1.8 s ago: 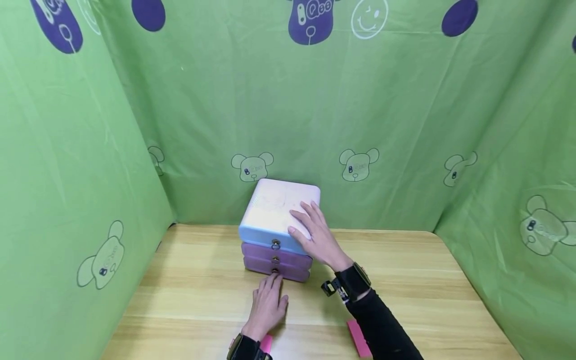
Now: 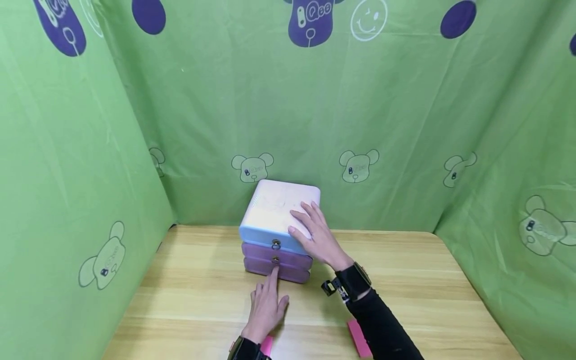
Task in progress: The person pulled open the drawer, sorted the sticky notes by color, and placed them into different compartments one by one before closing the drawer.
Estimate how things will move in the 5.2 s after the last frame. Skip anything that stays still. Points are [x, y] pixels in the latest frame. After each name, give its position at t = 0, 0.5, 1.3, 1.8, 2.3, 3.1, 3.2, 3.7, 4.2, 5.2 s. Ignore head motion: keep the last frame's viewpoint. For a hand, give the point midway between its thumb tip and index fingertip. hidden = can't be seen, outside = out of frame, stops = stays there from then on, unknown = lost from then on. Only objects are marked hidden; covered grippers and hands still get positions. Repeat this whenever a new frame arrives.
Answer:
purple drawer with metal ring pull: [278, 273] [279, 272] [275, 280] [275, 281] [274, 283] [273, 286] stops
left hand: [296, 279] [298, 275] [297, 271] [298, 269] [297, 267] [298, 268] [298, 267] [297, 267] [297, 270] [299, 292]

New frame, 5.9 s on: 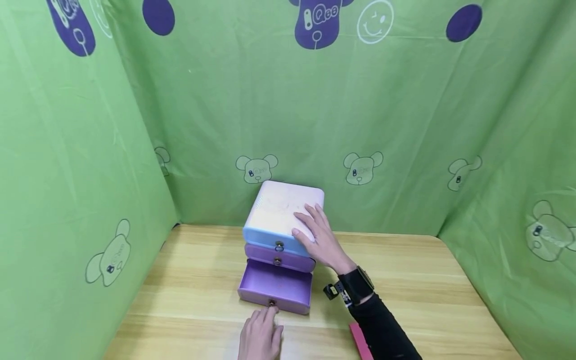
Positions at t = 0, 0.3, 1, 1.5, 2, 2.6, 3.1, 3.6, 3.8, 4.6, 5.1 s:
pink sticky note pad: [272, 346] [272, 346] [272, 346] [272, 346] [272, 347] [275, 348] [275, 355] [277, 355] [277, 354] [271, 357] [281, 355]
left hand: [294, 315] [296, 330] [289, 338] [286, 337] [283, 333] [282, 337] [283, 340] [283, 340] [283, 339] [282, 340] [284, 335]

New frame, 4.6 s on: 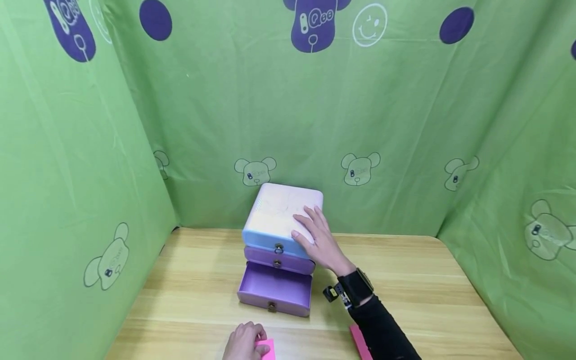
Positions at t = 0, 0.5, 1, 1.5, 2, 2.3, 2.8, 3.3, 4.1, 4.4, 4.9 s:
pink sticky note pad: [265, 351] [268, 349] [270, 336] [268, 318] [270, 304] [270, 295] [269, 289] [268, 286] stops
left hand: [282, 342] [284, 336] [280, 317] [275, 304] [276, 291] [276, 283] [274, 278] [273, 275] [279, 281] stops

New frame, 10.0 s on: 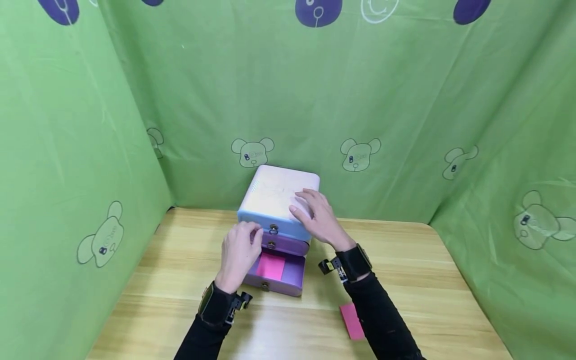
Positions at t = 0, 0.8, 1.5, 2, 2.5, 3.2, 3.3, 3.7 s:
left hand: [277, 230] [288, 209] stops
right hand: [308, 202] [316, 204] [312, 232] [322, 246] [343, 253] [362, 259] [363, 262] [362, 274]

